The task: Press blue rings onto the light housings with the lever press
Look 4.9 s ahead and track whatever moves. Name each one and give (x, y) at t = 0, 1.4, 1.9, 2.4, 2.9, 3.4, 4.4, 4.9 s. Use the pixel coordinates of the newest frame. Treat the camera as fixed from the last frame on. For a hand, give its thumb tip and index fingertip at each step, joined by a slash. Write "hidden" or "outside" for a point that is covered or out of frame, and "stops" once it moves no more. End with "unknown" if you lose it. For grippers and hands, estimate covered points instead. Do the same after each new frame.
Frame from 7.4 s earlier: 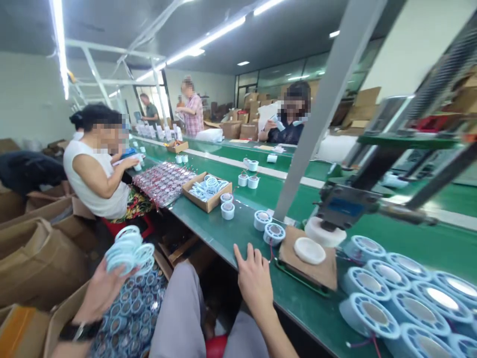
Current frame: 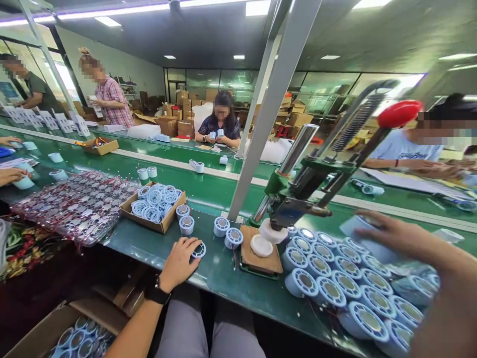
press lever with red knob: (399, 114) (399, 114) (399, 114) (399, 114) hidden hidden (394, 98) (415, 104)
blue ring: (198, 250) (191, 261) (191, 261) (216, 273) (214, 274) (214, 273) (266, 236) (265, 238)
blue light housing: hidden (210, 250) (220, 272) (220, 276) (218, 276) (218, 274) (268, 244) (266, 244)
left hand: (196, 257)/(203, 242) (190, 270)/(194, 251) (193, 265)/(193, 249) (217, 280)/(221, 258) (214, 281)/(214, 260) (213, 281)/(212, 255) (279, 245)/(271, 226) (279, 246)/(268, 223)

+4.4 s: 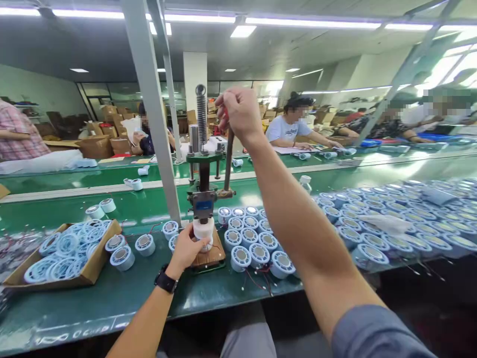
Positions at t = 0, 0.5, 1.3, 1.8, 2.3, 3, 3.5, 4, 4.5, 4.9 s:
press lever with red knob: (230, 103) (237, 106) (238, 111) (233, 114) stops
blue ring: (203, 234) (205, 235) (202, 235) (206, 235) (163, 248) (161, 243) stops
blue light housing: (203, 241) (205, 241) (202, 241) (206, 240) (164, 251) (161, 247) stops
blue ring: hidden hidden hidden hidden hidden hidden hidden hidden (24, 263) (102, 279)
blue light housing: (145, 245) (145, 245) (145, 245) (145, 245) (145, 245) (142, 254) (146, 283) (163, 295) (171, 289) (171, 289)
blue light housing: hidden hidden hidden hidden (127, 205) (134, 201) (114, 296) (136, 258) stops
left hand: (209, 238)/(203, 223) (211, 239)/(202, 221) (201, 252)/(191, 227) (130, 201)/(127, 193) (128, 207)/(125, 204) (141, 201)/(138, 198) (98, 311)/(113, 279) (78, 261)/(82, 248) (31, 261)/(33, 257) (94, 271)/(96, 268)
right hand: (223, 96)/(214, 106) (237, 79)/(218, 104) (234, 126)/(233, 97) (202, 237)/(221, 217) (162, 261)/(152, 255) (140, 259)/(136, 255) (149, 290)/(136, 283) (170, 300)/(151, 289) (176, 296)/(162, 284) (177, 300)/(164, 283)

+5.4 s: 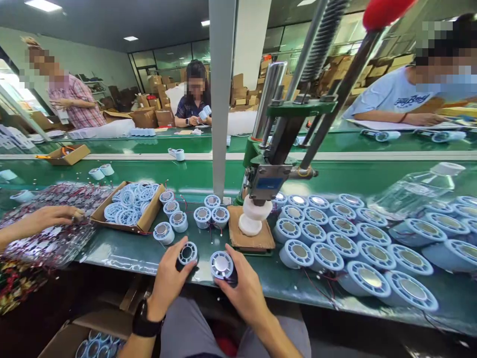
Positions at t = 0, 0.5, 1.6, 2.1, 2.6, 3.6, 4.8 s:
press lever with red knob: (388, 10) (388, 10) (371, 2) outside outside (382, 10) (382, 10)
blue ring: (188, 253) (210, 262) (246, 216) (255, 216) (255, 216) (231, 247) (198, 227)
blue light housing: (221, 266) (210, 268) (246, 222) (253, 223) (253, 223) (231, 250) (199, 231)
blue light housing: (163, 234) (163, 234) (163, 234) (163, 234) (162, 239) (159, 240) (230, 267)
left hand: (193, 261)/(190, 240) (213, 271)/(205, 242) (258, 225)/(247, 207) (238, 228)/(223, 203) (167, 239)/(163, 227) (150, 210)/(157, 200) (172, 246)/(176, 241)
right hand: (224, 275)/(223, 246) (220, 273)/(224, 245) outside unknown

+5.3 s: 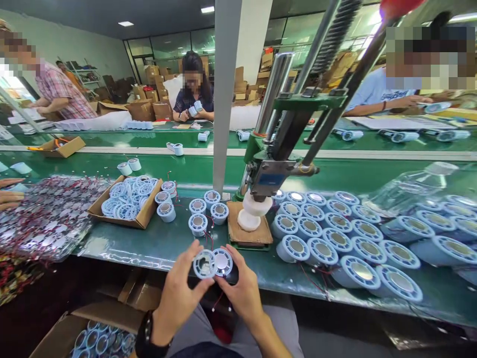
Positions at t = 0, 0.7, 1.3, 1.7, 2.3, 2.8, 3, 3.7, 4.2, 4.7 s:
press lever with red knob: (401, 6) (401, 6) (401, 6) outside (383, 6) (381, 11) (383, 10) outside stops
blue ring: (204, 265) (222, 260) (232, 219) (252, 211) (252, 212) (186, 244) (182, 229) (194, 222) stops
blue light housing: (221, 264) (221, 266) (233, 223) (251, 219) (251, 218) (187, 248) (183, 233) (194, 225) stops
blue light housing: (166, 211) (166, 211) (166, 211) (166, 211) (166, 211) (166, 211) (166, 211) (163, 214) (159, 230) (213, 252)
left hand: (204, 269)/(199, 243) (220, 268)/(213, 238) (243, 232)/(236, 212) (267, 222)/(259, 202) (262, 221)/(238, 190) (196, 254)/(187, 233) (185, 238)/(178, 222) (131, 196)/(138, 191) (131, 203)/(135, 210) (165, 247)/(170, 233)
right hand: (222, 272)/(224, 247) (222, 270)/(228, 242) outside outside unknown

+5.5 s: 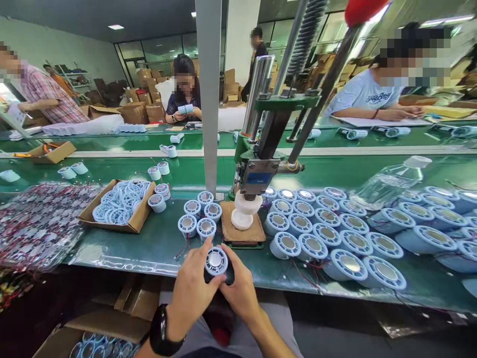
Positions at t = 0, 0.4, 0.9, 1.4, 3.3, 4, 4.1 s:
press lever with red knob: (365, 9) (365, 9) (365, 9) (365, 9) (378, 4) outside outside
blue ring: (216, 261) (215, 259) (213, 259) (220, 258) (244, 211) (162, 229) (167, 222)
blue light housing: (216, 266) (215, 265) (213, 265) (220, 262) (244, 216) (163, 232) (168, 226)
left hand: (215, 274)/(210, 238) (214, 269)/(207, 237) (216, 268)/(206, 237) (223, 264)/(218, 239) (254, 221)/(222, 193) (165, 240)/(157, 221) (170, 237)/(163, 214)
right hand: (222, 272)/(218, 247) (221, 271)/(225, 242) (224, 274)/(216, 244) (304, 146)/(312, 94) outside/(336, 13) (219, 198)/(208, 182) (187, 221)/(176, 211)

